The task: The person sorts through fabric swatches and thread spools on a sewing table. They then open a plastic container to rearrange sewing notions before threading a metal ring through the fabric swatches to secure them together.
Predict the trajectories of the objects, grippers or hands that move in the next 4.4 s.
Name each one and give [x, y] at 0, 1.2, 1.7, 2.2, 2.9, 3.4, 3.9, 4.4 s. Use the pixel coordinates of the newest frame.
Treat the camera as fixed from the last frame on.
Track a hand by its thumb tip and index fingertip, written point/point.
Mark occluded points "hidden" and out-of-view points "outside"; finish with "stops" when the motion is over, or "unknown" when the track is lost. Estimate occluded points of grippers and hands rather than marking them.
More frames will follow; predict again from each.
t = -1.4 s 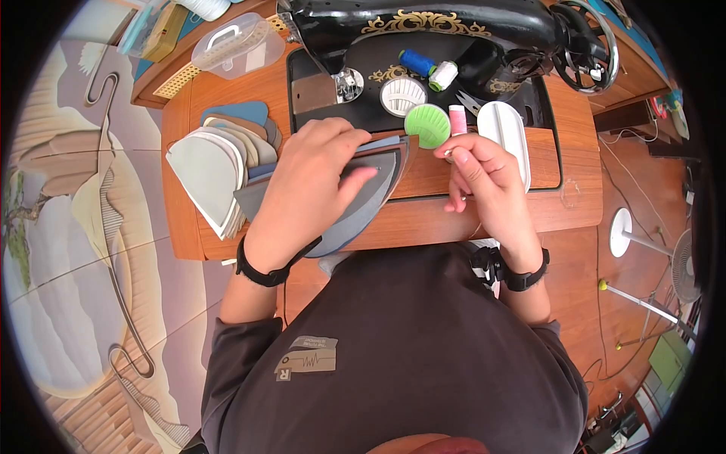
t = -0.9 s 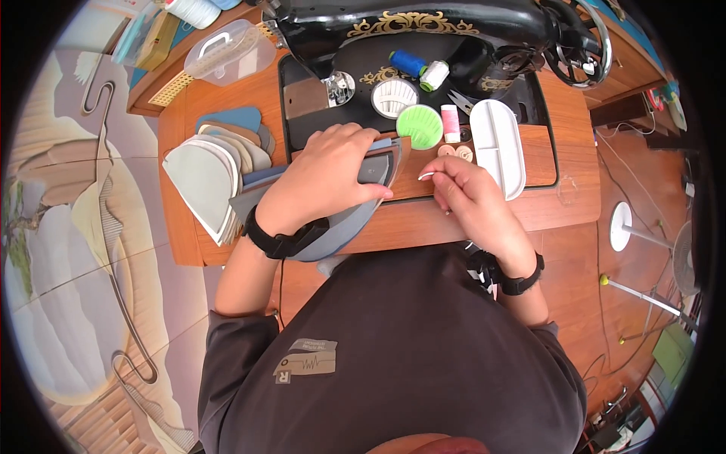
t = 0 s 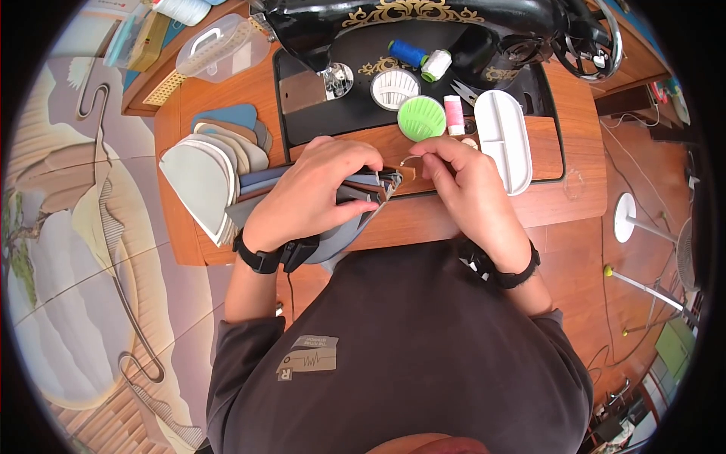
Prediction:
metal binder ring: [412, 159] [410, 173] [403, 193] [397, 175] stops
left hand: [367, 204]/[377, 167] [368, 205]/[379, 169] [363, 213]/[374, 178] [356, 212]/[372, 176] [353, 210]/[360, 187] [357, 210]/[365, 186] [360, 211]/[381, 174] [355, 216]/[381, 172]
right hand: [428, 160]/[421, 154] [426, 174]/[418, 170] [411, 187]/[402, 192] [417, 173]/[410, 166] [418, 173]/[407, 162] [417, 169]/[411, 164] [421, 173]/[410, 161] [421, 169]/[420, 166]

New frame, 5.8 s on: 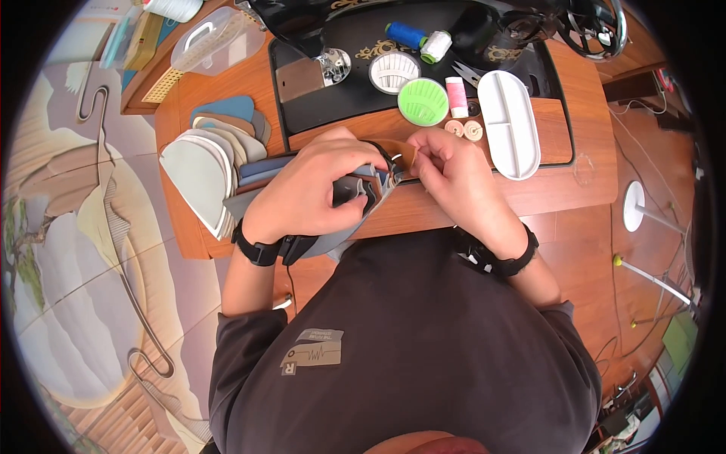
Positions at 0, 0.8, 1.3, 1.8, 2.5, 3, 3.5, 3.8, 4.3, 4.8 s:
metal binder ring: [397, 159] [393, 159] [394, 160] [394, 159] hidden hidden hidden hidden hidden [398, 177]
left hand: [353, 202]/[382, 166] [351, 199]/[377, 168] [350, 199]/[379, 162] [344, 203]/[368, 173] [344, 205]/[383, 163] [347, 207]/[359, 188] [368, 172]/[369, 166] [367, 164]/[368, 159] [374, 166]/[362, 161] [365, 187]/[367, 176]
right hand: [417, 157]/[412, 148] [412, 163]/[411, 149] [409, 154]/[403, 153] [416, 157]/[410, 155] [416, 160]/[411, 155] [415, 170]/[404, 170] [410, 165]/[402, 163] [412, 164]/[402, 157] [404, 168]/[398, 167] [405, 163]/[398, 163]

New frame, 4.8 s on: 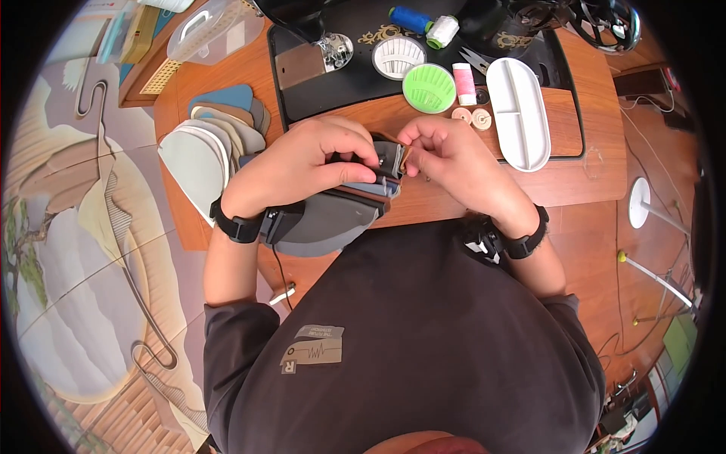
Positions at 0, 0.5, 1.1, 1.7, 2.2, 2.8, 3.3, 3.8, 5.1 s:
left hand: [368, 177]/[369, 165] [368, 162]/[368, 152] [366, 174]/[370, 165] [358, 173]/[354, 164] [365, 160]/[359, 153] [367, 156]/[363, 149] [361, 172]/[363, 157] [355, 169]/[345, 159] [349, 171]/[351, 163]
right hand: [410, 151]/[402, 151] [411, 155]/[400, 152] [408, 153]/[403, 148] [416, 153]/[406, 146] [410, 156]/[401, 146] [408, 158]/[400, 150] [410, 158]/[402, 146] [406, 159]/[400, 148] [400, 165]/[396, 153]

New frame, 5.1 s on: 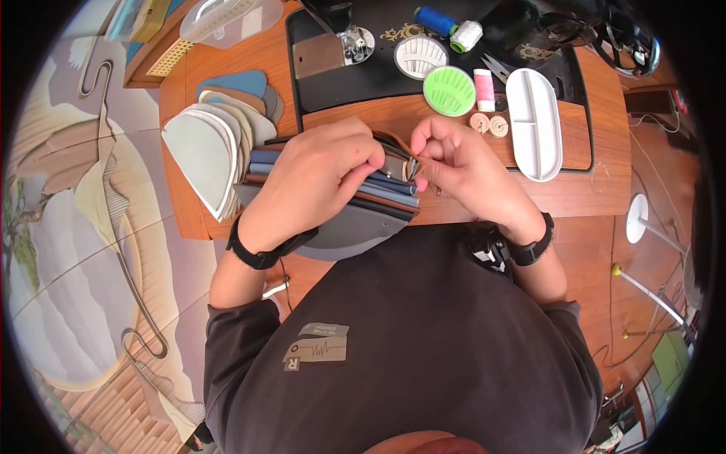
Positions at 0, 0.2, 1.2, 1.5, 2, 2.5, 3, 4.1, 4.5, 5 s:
metal binder ring: [413, 174] [416, 171] [417, 172] [417, 171] [418, 170] [418, 170] [417, 170] [415, 165] [416, 166] [425, 162]
left hand: [367, 168]/[371, 159] [374, 175]/[378, 163] [376, 172]/[373, 161] [378, 167]/[372, 159] [377, 168]/[371, 159] [377, 167]/[374, 155] [380, 166]/[380, 150] [387, 166]/[402, 130] [377, 161]/[400, 124] [378, 160]/[393, 127]

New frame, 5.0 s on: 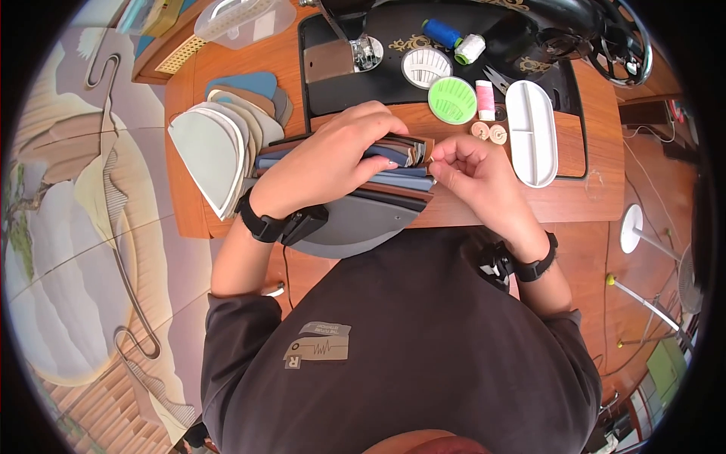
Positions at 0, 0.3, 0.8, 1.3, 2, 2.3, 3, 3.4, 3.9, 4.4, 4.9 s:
metal binder ring: [429, 166] [442, 165] [438, 151] [434, 142] [402, 163] [410, 156] [404, 148] [404, 145] [400, 146] stops
left hand: [385, 162]/[400, 132] [384, 159]/[393, 126] [384, 164]/[405, 124] [385, 157]/[404, 121] [393, 152]/[417, 122] [384, 149]/[406, 119] [397, 182]/[393, 161] [390, 173]/[386, 168] [380, 148]/[373, 143] [383, 149]/[372, 139] [386, 162]/[383, 148]
right hand: [431, 170]/[430, 155] [427, 178]/[437, 152] [441, 155]/[443, 146] [442, 149]/[439, 138] [446, 152]/[443, 143] [436, 158]/[433, 159] [440, 143]/[446, 149] [441, 142]/[446, 147] [440, 148]/[442, 147] [437, 150]/[440, 157] [435, 148]/[439, 162]

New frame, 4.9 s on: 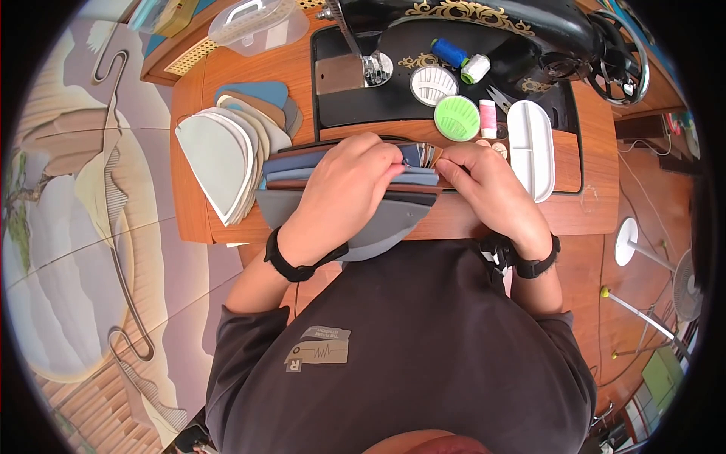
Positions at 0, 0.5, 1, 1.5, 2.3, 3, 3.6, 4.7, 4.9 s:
left hand: [394, 176]/[392, 162] [386, 171]/[378, 159] [392, 161]/[374, 154] [391, 181]/[390, 170] [389, 166]/[384, 154] [388, 175]/[389, 164] [384, 164]/[388, 161] [385, 177]/[372, 165] [386, 172]/[377, 164]

